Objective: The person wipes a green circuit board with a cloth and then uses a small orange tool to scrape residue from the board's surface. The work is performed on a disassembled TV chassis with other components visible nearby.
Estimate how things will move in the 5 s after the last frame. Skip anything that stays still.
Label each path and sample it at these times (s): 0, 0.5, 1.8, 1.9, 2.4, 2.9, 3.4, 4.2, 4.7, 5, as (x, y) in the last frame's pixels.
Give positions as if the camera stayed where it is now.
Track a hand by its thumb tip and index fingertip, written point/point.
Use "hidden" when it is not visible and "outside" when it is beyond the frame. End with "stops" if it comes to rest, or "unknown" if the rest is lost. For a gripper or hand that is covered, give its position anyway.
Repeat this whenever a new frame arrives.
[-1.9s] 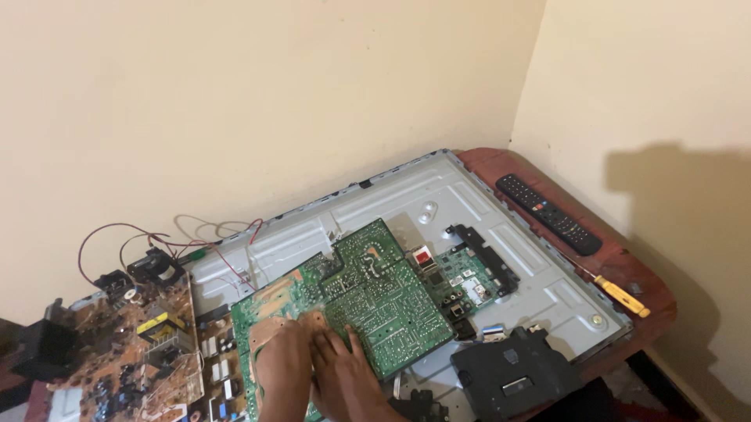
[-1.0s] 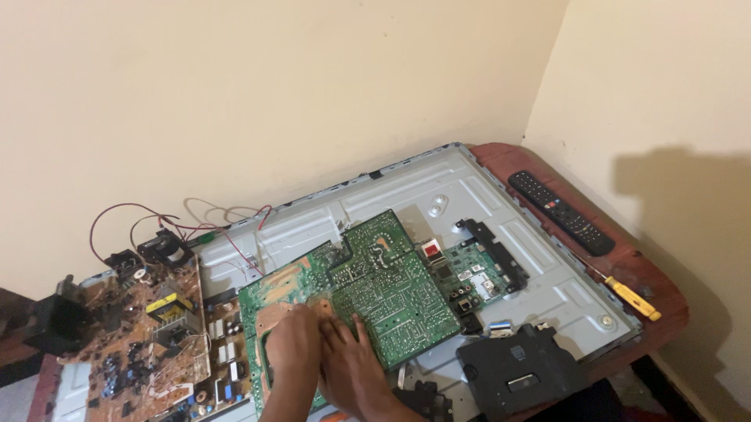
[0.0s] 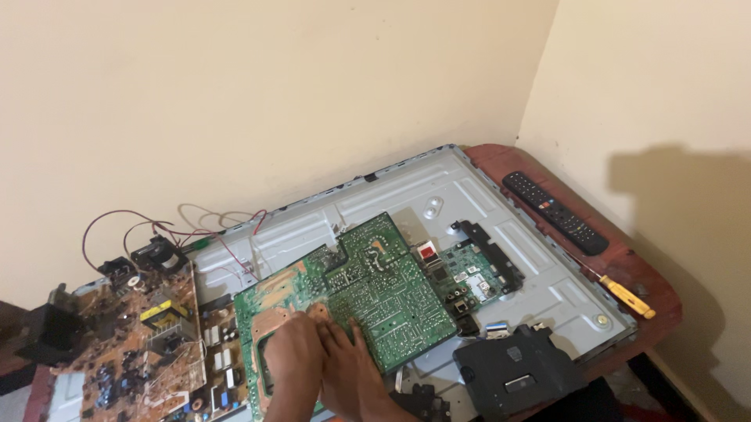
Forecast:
small gray scrubbing piece: hidden hidden (318, 292) (324, 281) (329, 295) (326, 295) (320, 291) (321, 290) (333, 296) (313, 282)
left hand: (308, 329)/(301, 335) (302, 329)/(297, 336) (276, 380)/(244, 361) (282, 384)/(253, 361) (297, 379)/(285, 356) (292, 379)/(286, 366) (290, 379)/(285, 368) (294, 379)/(288, 364) stops
right hand: (318, 378)/(314, 333) (314, 371)/(318, 334) (314, 294)/(312, 290) (319, 289)/(320, 281) (315, 299)/(318, 290) (315, 300)/(316, 290) (314, 296)/(312, 286) (314, 293)/(314, 285) (321, 301)/(319, 291) (302, 286)/(304, 278)

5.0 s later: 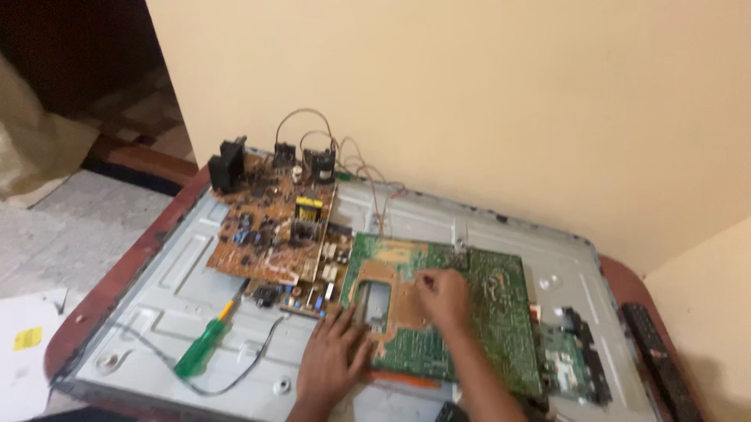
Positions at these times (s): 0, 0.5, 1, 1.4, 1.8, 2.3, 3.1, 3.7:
orange brush tool: (404, 379) (404, 379) (382, 391) (424, 347) (401, 315) (418, 315) (417, 318) (473, 280)
left hand: (366, 345)/(364, 326) (337, 330)/(339, 307) (335, 328)/(338, 307) (346, 326)/(340, 302) (368, 347)/(355, 309) (364, 339)/(350, 300) (359, 339)/(346, 299) (365, 342)/(347, 300)
right hand: (417, 278)/(418, 273) (412, 395)/(406, 378) (402, 399)/(397, 377) (443, 372)/(432, 342) (415, 328)/(414, 318) (419, 338)/(415, 325) (417, 336)/(416, 333) (467, 301)/(466, 292)

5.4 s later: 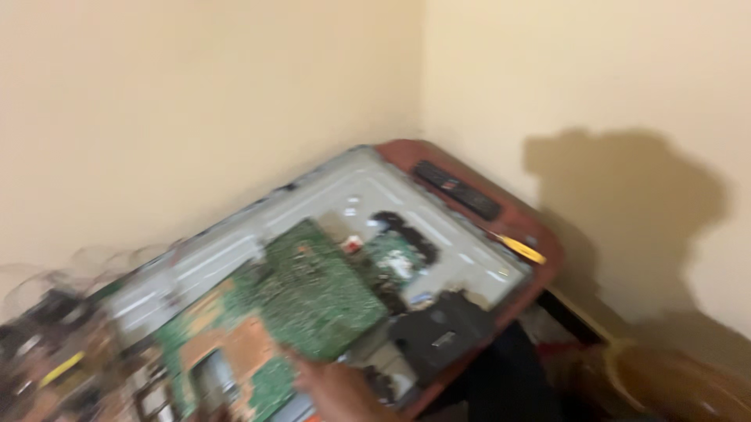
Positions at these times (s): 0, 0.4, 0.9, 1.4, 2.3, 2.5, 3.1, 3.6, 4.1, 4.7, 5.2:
small gray scrubbing piece: hidden (281, 310) (293, 285) (296, 281) (307, 285) (295, 276) (304, 286) (296, 275) (297, 280) (301, 272) (299, 266)
right hand: (306, 385)/(291, 346) (289, 319)/(273, 310) (295, 287)/(298, 286) (307, 282)/(300, 284) (310, 285)/(302, 285) (311, 281)/(298, 280) (306, 283)/(300, 283) (307, 282)/(299, 280) (307, 284)/(301, 283) (311, 276)/(302, 276) (312, 270)/(300, 270)

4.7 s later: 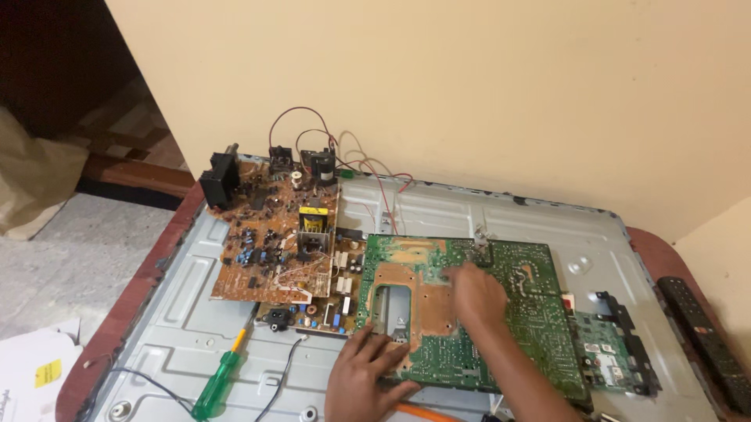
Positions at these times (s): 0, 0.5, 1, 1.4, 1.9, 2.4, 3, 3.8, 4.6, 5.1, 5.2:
small gray scrubbing piece: (448, 273) (447, 265) (446, 272) (450, 268) (453, 276) (451, 271) (449, 267) (445, 262) (443, 260) (447, 265) (445, 257)
right hand: (458, 283)/(445, 276) (459, 277)/(445, 268) (456, 278)/(442, 271) (459, 277)/(444, 268) (462, 282)/(448, 274) (462, 278)/(449, 272) stops

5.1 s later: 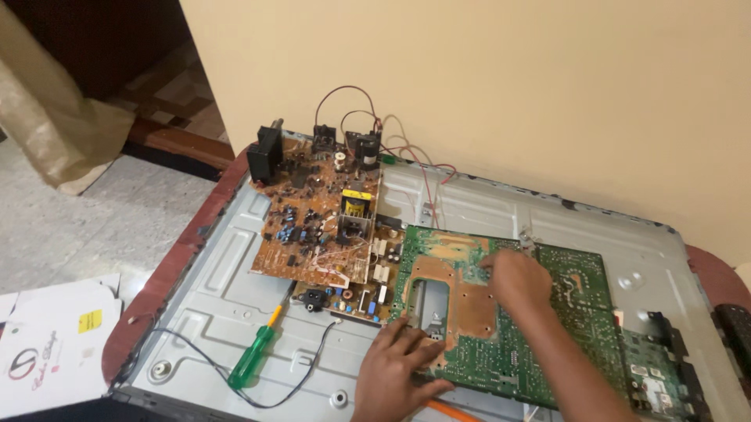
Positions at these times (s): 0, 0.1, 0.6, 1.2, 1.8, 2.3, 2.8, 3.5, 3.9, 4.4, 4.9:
orange brush tool: (455, 413) (455, 413) (455, 413) (455, 413) (455, 413) (455, 413) (455, 413) (454, 416) (502, 388) (508, 311) (533, 291)
left hand: (449, 389)/(440, 341) (449, 389)/(440, 342) (449, 387)/(439, 341) (450, 387)/(439, 341) (450, 388)/(438, 344) (450, 388)/(438, 344) (450, 387)/(440, 342) (428, 360)/(420, 327) (405, 345)/(389, 301) (417, 353)/(400, 308) (418, 352)/(398, 304)
right hand: (497, 272)/(478, 262) (498, 272)/(478, 261) (499, 270)/(483, 262) (496, 268)/(480, 262) (493, 270)/(479, 264) (498, 273)/(481, 262) (497, 270)/(480, 261) outside/(462, 401) (504, 405)/(500, 374) (489, 327)/(484, 307) (500, 319)/(495, 306)

